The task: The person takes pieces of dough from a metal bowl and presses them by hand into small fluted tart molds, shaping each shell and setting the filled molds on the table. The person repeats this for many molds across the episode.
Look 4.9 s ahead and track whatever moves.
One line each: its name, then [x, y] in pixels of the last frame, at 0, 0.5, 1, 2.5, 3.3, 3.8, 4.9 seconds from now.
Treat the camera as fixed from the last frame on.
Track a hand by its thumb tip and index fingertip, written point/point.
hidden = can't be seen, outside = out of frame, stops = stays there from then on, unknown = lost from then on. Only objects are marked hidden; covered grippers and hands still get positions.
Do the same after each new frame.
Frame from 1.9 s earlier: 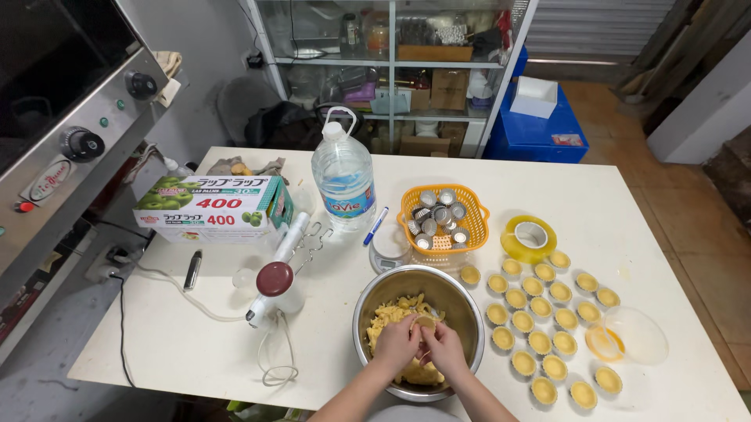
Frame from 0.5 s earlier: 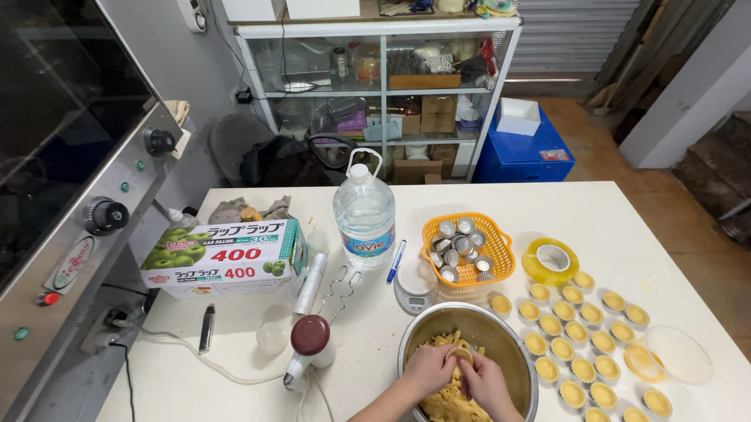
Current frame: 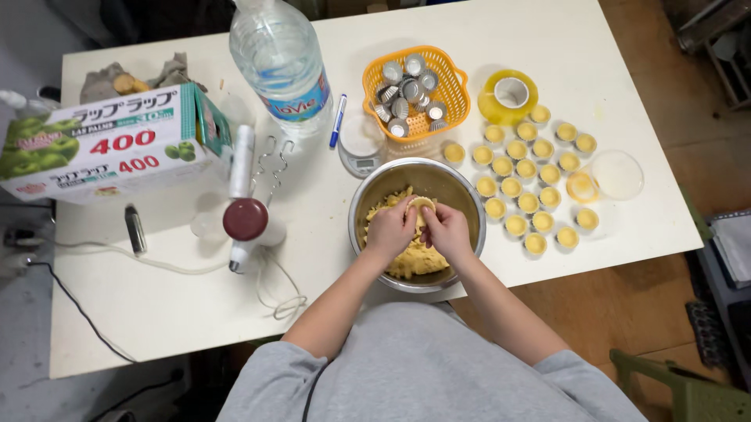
fluted tart mold lined with dough: [421, 211] [428, 219] [427, 219] [425, 228] [432, 211] [427, 221] [434, 225]
left hand: [415, 208]/[417, 196] [426, 220]/[423, 207] [421, 222]/[420, 210] [408, 209]/[406, 223] [412, 211]/[409, 219] [421, 210]/[413, 216] [420, 207]/[421, 220]
right hand: [423, 206]/[417, 214] [430, 216]/[422, 215] [428, 216]/[419, 210] [421, 223]/[415, 221] [427, 207]/[426, 195] [423, 214]/[418, 206] [435, 217]/[431, 215]

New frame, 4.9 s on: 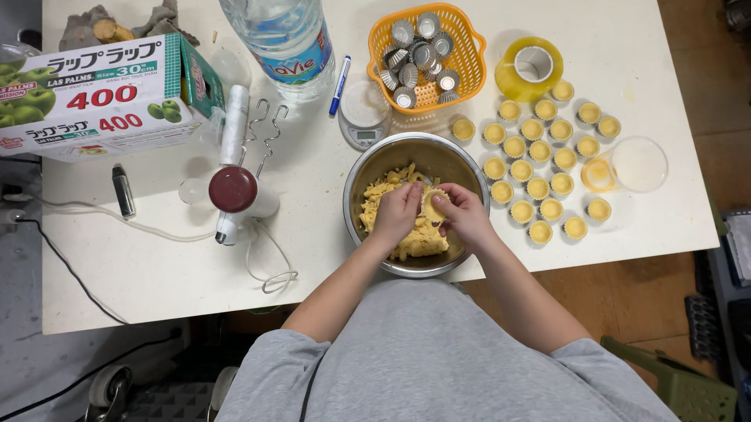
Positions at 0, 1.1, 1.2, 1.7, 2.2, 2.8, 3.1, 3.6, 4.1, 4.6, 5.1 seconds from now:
fluted tart mold lined with dough: [434, 205] [439, 204] [438, 205] [430, 209] [432, 209] [432, 210] [429, 213] [429, 213] [423, 215] [423, 217] [427, 212]
left hand: [420, 186]/[421, 200] [404, 198]/[410, 186] [412, 201]/[413, 203] [420, 194]/[412, 207] [407, 189]/[409, 200] [411, 201]/[410, 208] [421, 202]/[412, 211] [407, 191]/[408, 209] [407, 200]/[405, 188] [419, 200]/[414, 203] [406, 195]/[410, 202]
right hand: [436, 197]/[431, 195] [440, 195]/[436, 192] [439, 196]/[435, 192] [430, 203]/[427, 201] [430, 203]/[424, 196] [431, 203]/[429, 201] [427, 206]/[424, 202] [425, 208]/[419, 199] [424, 210]/[418, 205] [423, 210]/[419, 207] [429, 204]/[425, 201]

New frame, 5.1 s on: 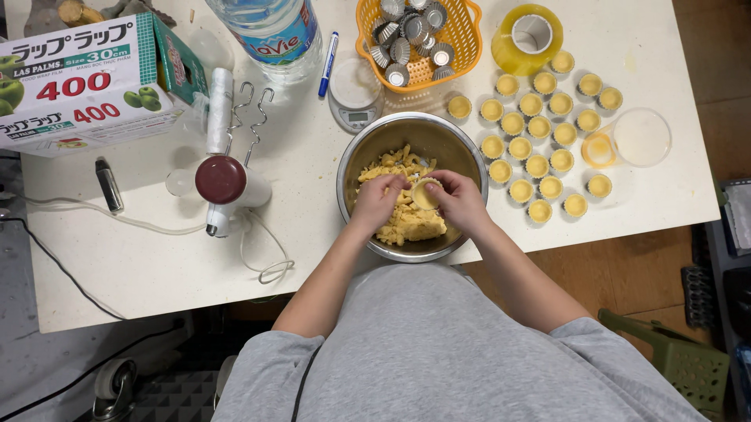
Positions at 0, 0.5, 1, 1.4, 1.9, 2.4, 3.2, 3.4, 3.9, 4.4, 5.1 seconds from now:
fluted tart mold lined with dough: [426, 193] [430, 191] [426, 194] [425, 194] [426, 193] [433, 193] [419, 187] [414, 187] [406, 192] [405, 179] [405, 200]
left hand: [404, 177]/[408, 184] [402, 178]/[404, 186] [399, 181]/[395, 195] [409, 181]/[416, 179] [393, 172]/[402, 181] [413, 186]/[411, 186] [408, 162]/[427, 161] [403, 164]/[416, 149] [400, 167]/[402, 151] [393, 154]/[400, 134] [400, 175]/[407, 154]
right hand: [428, 186]/[424, 182] [432, 184]/[427, 180] [427, 186]/[422, 183] [426, 185]/[421, 182] [428, 185]/[424, 183] [428, 186]/[429, 180] [412, 175]/[408, 169] [408, 175]/[404, 172] [399, 182]/[398, 176] [404, 166]/[403, 159] [403, 188]/[401, 180]

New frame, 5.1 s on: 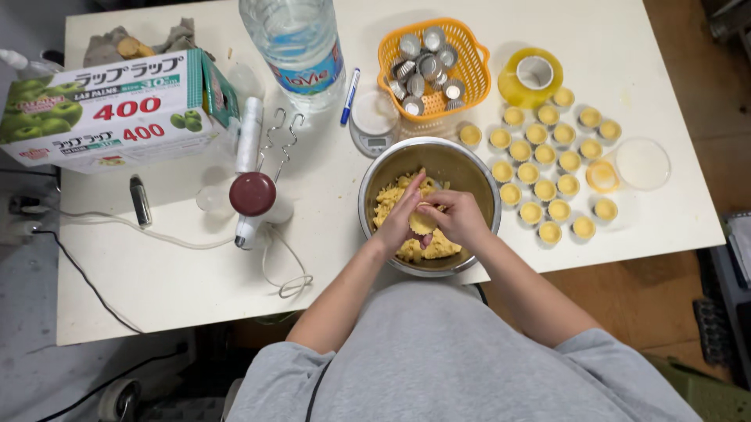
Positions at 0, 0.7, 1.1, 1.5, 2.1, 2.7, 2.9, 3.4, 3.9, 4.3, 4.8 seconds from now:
left hand: [420, 195]/[426, 177] [403, 188]/[439, 190] [398, 185]/[437, 192] [391, 185]/[424, 183] [391, 189]/[422, 183] [391, 192]/[416, 179] [388, 192]/[415, 180] [393, 193]/[420, 182] [401, 196]/[427, 189] [401, 194]/[426, 186] [423, 212]/[421, 189]
right hand: [422, 208]/[420, 201] [420, 218]/[421, 213] [419, 217]/[416, 212] [429, 195]/[426, 206] [428, 187]/[424, 204] [412, 221]/[410, 206] [412, 219]/[410, 206] [413, 218]/[413, 210] [417, 225]/[417, 217] [419, 225]/[420, 211] [429, 213]/[427, 204]

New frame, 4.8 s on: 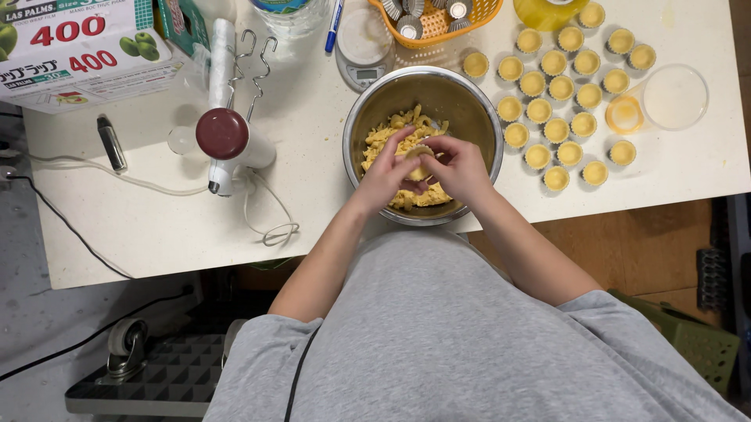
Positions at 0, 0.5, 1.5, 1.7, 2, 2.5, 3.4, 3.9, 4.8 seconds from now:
fluted tart mold lined with dough: [419, 163] [422, 157] [432, 153] [428, 162] [426, 164] [426, 166] [420, 159] [418, 155] [408, 150]
left hand: [414, 155]/[414, 129] [417, 159]/[418, 140] [406, 147]/[408, 158] [416, 146]/[405, 159] [411, 143]/[408, 151] [419, 148]/[407, 161] [393, 131]/[420, 132] [410, 121]/[422, 105] [402, 121]/[402, 97]
right hand: [422, 156]/[419, 146] [424, 157]/[418, 162] [437, 145]/[432, 138] [429, 155]/[423, 148] [431, 155]/[419, 150] [427, 156]/[420, 150] [421, 150]/[418, 143] [415, 145]/[411, 135] [406, 138]/[400, 132]

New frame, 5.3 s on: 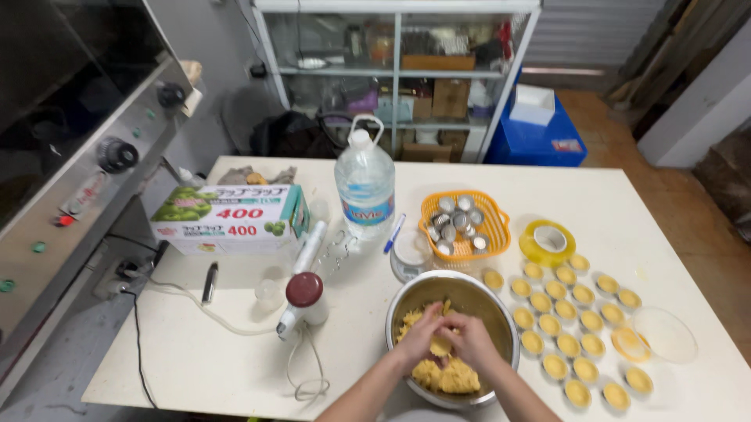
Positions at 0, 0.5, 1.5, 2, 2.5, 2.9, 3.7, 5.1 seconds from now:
fluted tart mold lined with dough: [441, 342] [446, 346] [451, 358] [450, 362] [441, 355] [445, 359] [443, 362] [431, 329]
left hand: [442, 317]/[444, 303] [446, 325]/[445, 303] [438, 315]/[458, 316] [437, 315]/[458, 318] [427, 314]/[444, 312] [428, 315]/[450, 314] [426, 318]/[442, 319] [423, 305]/[429, 292]
right hand: [436, 329]/[434, 328] [444, 332]/[441, 331] [447, 348]/[445, 342] [448, 346]/[447, 345] [465, 327]/[462, 330] [457, 334]/[450, 341] [451, 325]/[450, 339] [453, 320]/[451, 305]

